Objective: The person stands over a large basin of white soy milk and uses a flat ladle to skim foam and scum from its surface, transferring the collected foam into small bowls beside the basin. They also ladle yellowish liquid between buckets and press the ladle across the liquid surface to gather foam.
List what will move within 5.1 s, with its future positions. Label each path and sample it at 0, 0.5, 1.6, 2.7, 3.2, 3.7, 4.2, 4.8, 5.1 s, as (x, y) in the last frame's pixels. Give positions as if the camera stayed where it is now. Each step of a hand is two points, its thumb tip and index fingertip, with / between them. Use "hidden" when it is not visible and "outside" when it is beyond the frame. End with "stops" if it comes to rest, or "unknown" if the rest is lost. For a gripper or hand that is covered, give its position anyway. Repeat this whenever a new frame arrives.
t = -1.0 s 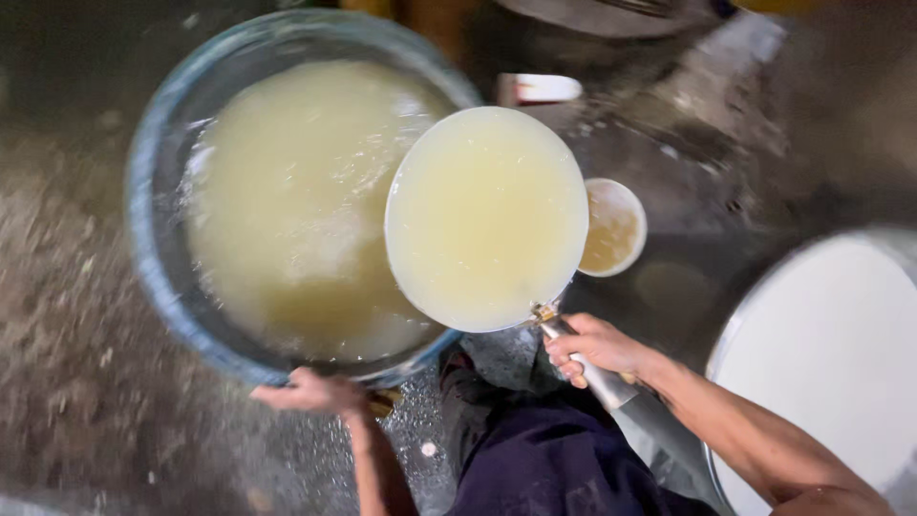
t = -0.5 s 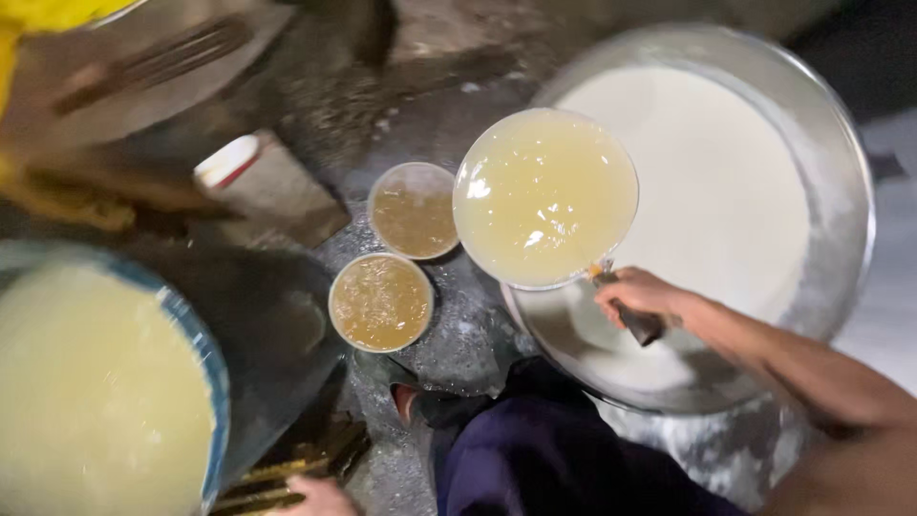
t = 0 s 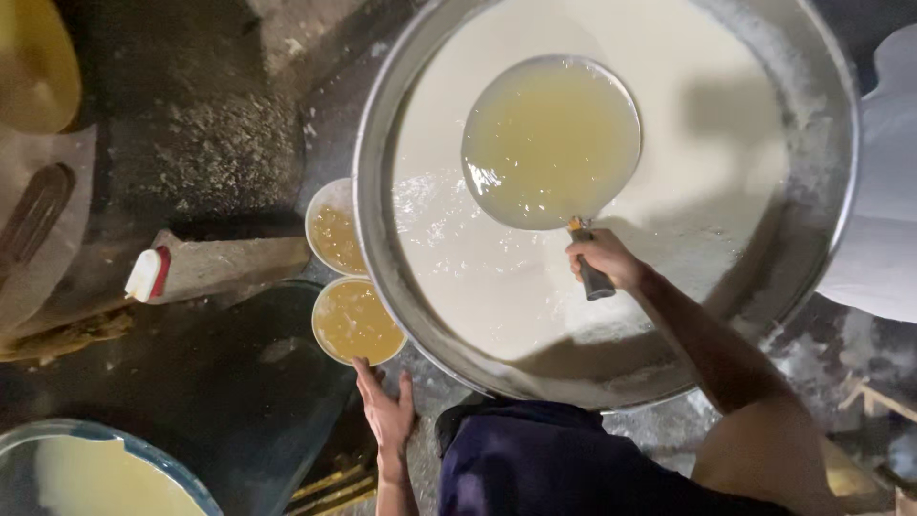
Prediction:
wide metal ladle with dark handle: (555, 153) (552, 154) (797, 161) (479, 155) (517, 214) (592, 262) (676, 306) (744, 242) (668, 135)
left hand: (406, 375)/(352, 359) (416, 353)/(381, 332) (411, 409)/(404, 400) (417, 400)/(419, 401) (405, 371)/(402, 365) (416, 323)/(389, 294) (438, 320)/(401, 278) (433, 323)/(395, 280) (431, 324)/(391, 282)
right hand: (567, 251)/(571, 256) (556, 247)/(563, 247) (741, 289)/(830, 273) (514, 209)/(530, 179) (552, 268)/(567, 233) (622, 318)/(636, 294) (723, 360)/(738, 342) (836, 329)/(851, 322) (742, 210)/(778, 192)

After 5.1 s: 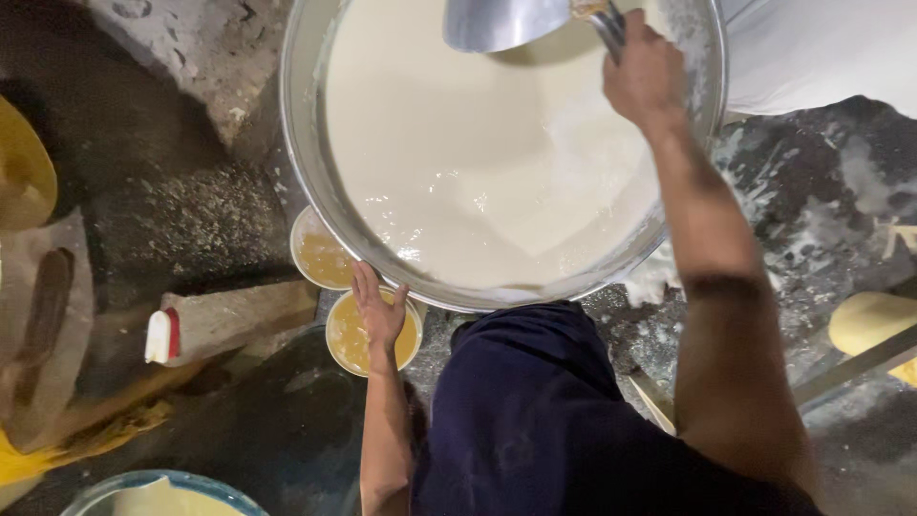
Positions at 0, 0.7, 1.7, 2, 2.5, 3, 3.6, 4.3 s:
wide metal ladle with dark handle: (519, 17) (596, 39) (634, 138) (614, 145) (553, 114) (468, 103) (404, 164) (478, 197)
left hand: (408, 281)/(358, 252) (406, 286)/(356, 258) (408, 281)/(356, 253) (407, 279)/(356, 251) (406, 283)/(355, 255) (402, 280)/(352, 255) (404, 274)/(351, 248) (407, 259)/(351, 241)
right hand: (609, 51)/(627, 20) (595, 92)/(629, 64) (603, 172)/(594, 179) (587, 191)/(580, 200) (540, 165)/(561, 163) (472, 163)/(491, 147) (444, 186)/(441, 161) (533, 228)/(531, 207)

